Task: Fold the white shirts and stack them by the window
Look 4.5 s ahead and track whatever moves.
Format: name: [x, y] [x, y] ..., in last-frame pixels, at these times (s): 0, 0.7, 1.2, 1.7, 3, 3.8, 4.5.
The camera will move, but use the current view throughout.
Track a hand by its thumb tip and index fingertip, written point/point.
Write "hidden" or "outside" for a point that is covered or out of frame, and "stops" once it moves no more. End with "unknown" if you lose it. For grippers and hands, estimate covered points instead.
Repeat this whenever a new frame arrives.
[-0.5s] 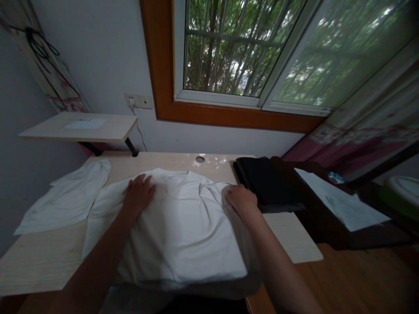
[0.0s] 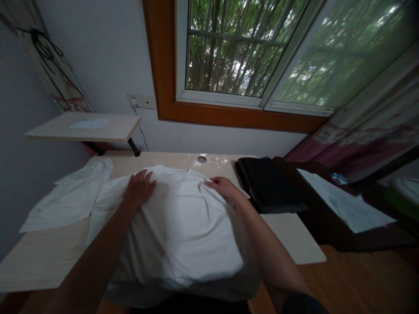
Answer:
right hand: [207, 183]/[210, 186] [222, 165]/[223, 157] [216, 167]/[216, 166] [211, 200]/[208, 196] [196, 189]/[195, 180] [204, 186]/[203, 179] [239, 188]/[237, 187]

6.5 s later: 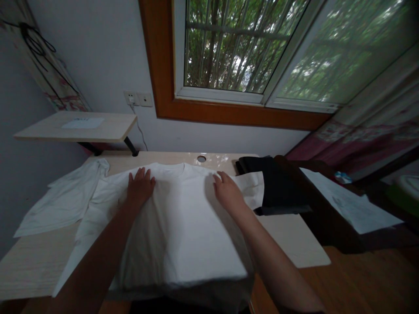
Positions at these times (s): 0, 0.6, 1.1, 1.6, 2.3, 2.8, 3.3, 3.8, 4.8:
left hand: [153, 179]/[150, 170] [151, 178]/[148, 169] [150, 176]/[147, 168] [149, 177]/[148, 170] [147, 189]/[146, 181] [145, 179]/[146, 170] [145, 175]/[145, 166] [145, 177]/[146, 168] [196, 196]/[187, 181]
right hand: [217, 183]/[215, 175] [194, 179]/[197, 170] [203, 180]/[206, 170] [211, 183]/[214, 174] [215, 185]/[216, 176] [213, 181]/[214, 173] [216, 181]/[215, 173] [245, 195]/[249, 184] [198, 231]/[191, 221]

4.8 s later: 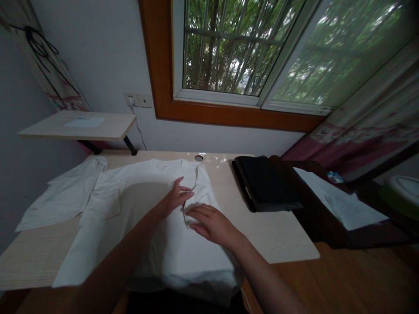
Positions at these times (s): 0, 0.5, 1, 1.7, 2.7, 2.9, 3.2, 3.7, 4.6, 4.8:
left hand: [193, 193]/[184, 179] [191, 197]/[193, 182] [176, 198]/[177, 188] [177, 197]/[179, 186] [176, 194]/[177, 183] [176, 193]/[179, 187] [175, 192]/[178, 192] [180, 196]/[184, 187] stops
right hand: [193, 225]/[186, 216] [221, 217]/[218, 208] [224, 215]/[221, 207] [223, 203]/[216, 197] [207, 166]/[207, 165] [208, 165]/[208, 164] [207, 168]/[204, 166] [202, 187]/[204, 177] [201, 198]/[203, 185] [204, 199]/[206, 187]

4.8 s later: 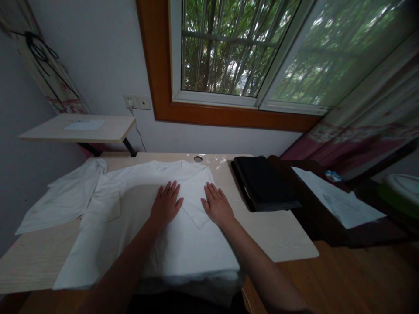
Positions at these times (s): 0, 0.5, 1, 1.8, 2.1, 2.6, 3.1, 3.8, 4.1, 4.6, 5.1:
white T-shirt: [160, 222] [161, 222] [160, 223] [160, 222] [158, 222] [159, 222] [179, 224] [182, 222] stops
left hand: [181, 199]/[181, 186] [180, 200]/[183, 191] [201, 232]/[201, 226] [184, 212]/[190, 205] [166, 197]/[166, 187] [151, 193]/[148, 184] [172, 198]/[169, 187] [165, 177]/[162, 169] stops
right hand: [204, 200]/[205, 187] [211, 201]/[205, 192] [212, 200]/[205, 191] [209, 197]/[205, 189] [197, 187]/[198, 177] [204, 184]/[205, 177] [218, 187]/[220, 179] [203, 174]/[205, 167] stops

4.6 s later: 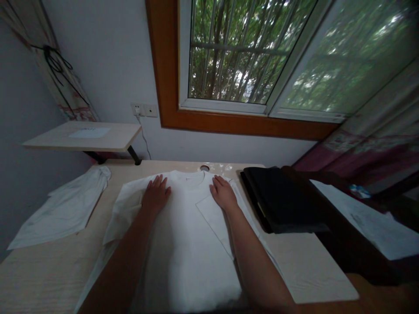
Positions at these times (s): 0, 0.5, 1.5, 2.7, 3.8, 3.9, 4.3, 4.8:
left hand: [168, 188]/[166, 180] [168, 190]/[167, 182] [167, 191]/[168, 183] [118, 238]/[127, 227] [122, 240]/[128, 226] [121, 241]/[128, 227] [115, 245]/[126, 231] [114, 246]/[126, 234]
right hand: [212, 186]/[212, 179] [212, 186]/[212, 179] [213, 186]/[212, 179] [175, 198]/[173, 194] [165, 187]/[172, 182] [158, 199]/[169, 184] [161, 207]/[163, 196] [163, 216]/[164, 217]

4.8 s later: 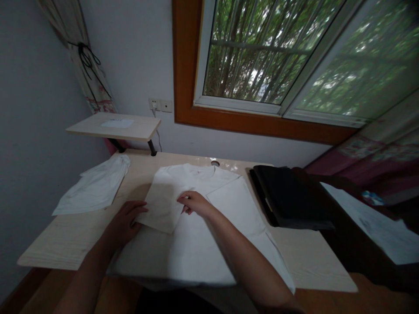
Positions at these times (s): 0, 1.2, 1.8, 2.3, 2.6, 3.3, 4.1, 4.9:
white T-shirt: [196, 227] [197, 225] [197, 224] [197, 225] [198, 225] [197, 218] [198, 212] [197, 212]
left hand: [136, 221]/[147, 212] [173, 188]/[170, 178] [174, 177]/[170, 168] [169, 183]/[171, 185] [165, 200]/[167, 194] [166, 189]/[167, 181] [169, 173]/[170, 165] [173, 178]/[172, 168]
right hand: [178, 201]/[178, 202] [232, 194]/[232, 185] [232, 194]/[233, 186] [236, 196]/[235, 189] [240, 202]/[238, 195] [237, 193]/[238, 185] [233, 175]/[234, 169] [230, 176]/[233, 170]

